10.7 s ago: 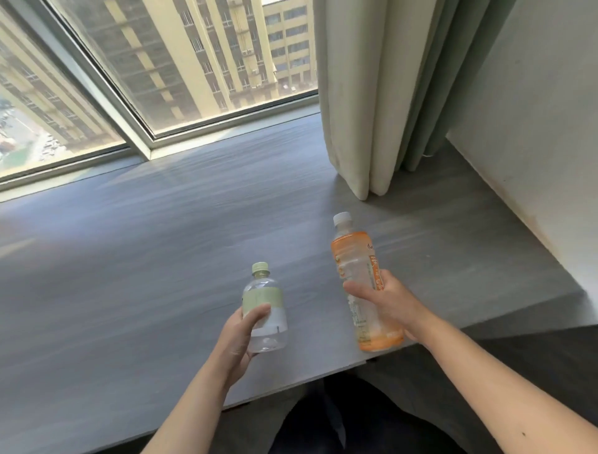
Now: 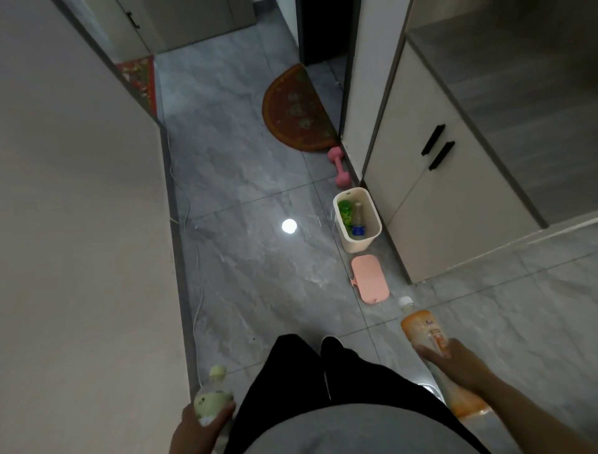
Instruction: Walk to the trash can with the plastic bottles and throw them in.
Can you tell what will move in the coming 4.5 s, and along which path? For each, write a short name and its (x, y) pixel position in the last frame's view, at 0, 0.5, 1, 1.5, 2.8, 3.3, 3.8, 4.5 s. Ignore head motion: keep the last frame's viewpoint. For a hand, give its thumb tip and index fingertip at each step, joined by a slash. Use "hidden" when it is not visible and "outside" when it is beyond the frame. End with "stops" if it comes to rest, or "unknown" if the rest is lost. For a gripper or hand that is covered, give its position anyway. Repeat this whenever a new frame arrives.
small clear bottle with pale green label: (213, 404) (220, 287) (224, 205) (234, 160) hidden hidden hidden hidden
plastic bottle with orange label: (441, 360) (408, 307) (383, 265) (352, 242) (345, 232) (354, 223) (354, 213) (359, 221)

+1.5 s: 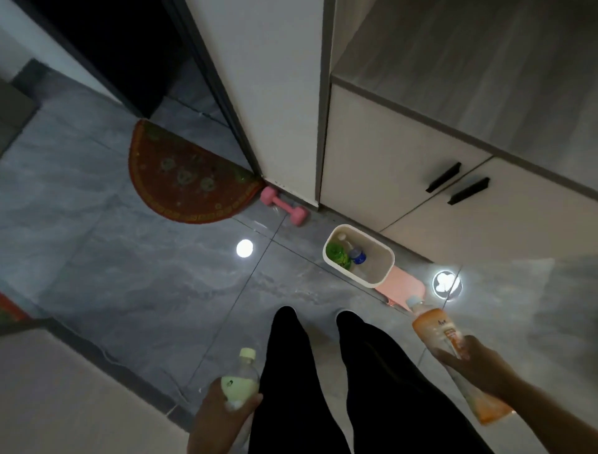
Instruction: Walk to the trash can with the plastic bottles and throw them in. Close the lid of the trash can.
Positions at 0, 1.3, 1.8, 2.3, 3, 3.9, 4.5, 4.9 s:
plastic bottle with orange label: (458, 362) (373, 293) (370, 272) (350, 252) (361, 257) stops
pink trash can lid: (402, 287) (402, 287) (402, 287) (402, 287) (402, 287) (407, 290) (406, 292) (428, 294)
left hand: (260, 392)/(234, 379) (369, 263)/(374, 252) (346, 256)/(350, 244) (336, 246)/(338, 245) (331, 244)/(330, 238) (328, 235)/(332, 234) (330, 235)/(331, 236) (330, 240)/(333, 245)
right hand: (432, 354)/(455, 353) (371, 288)/(376, 285) (364, 269)/(373, 265) (345, 258)/(358, 245) (386, 286)/(391, 283) (387, 300)/(387, 298) (399, 307)/(401, 309) (409, 304)/(409, 306)

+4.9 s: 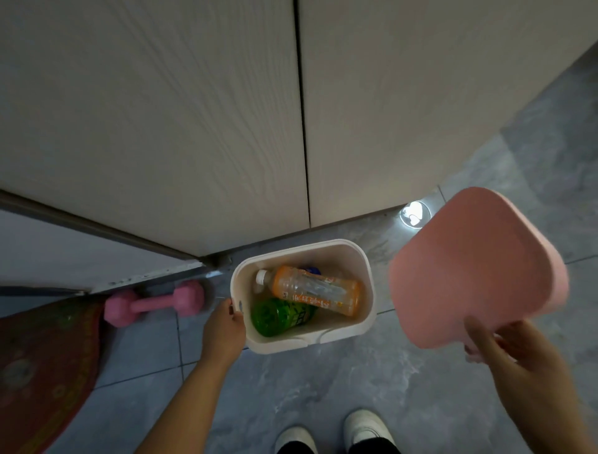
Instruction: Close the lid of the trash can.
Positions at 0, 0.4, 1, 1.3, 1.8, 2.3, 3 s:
pink trash can lid: (475, 267) (378, 273) (302, 292) stops
left hand: (238, 311)/(249, 316) (244, 305)/(252, 304) (237, 303)/(243, 301) (236, 303)/(237, 299) (236, 306)/(238, 301) (250, 315)/(232, 292) (254, 320)/(239, 295)
right hand: (465, 320)/(470, 327) (385, 318)/(385, 313) (315, 327)/(314, 322) (330, 329)/(328, 345) (358, 302)/(372, 281) stops

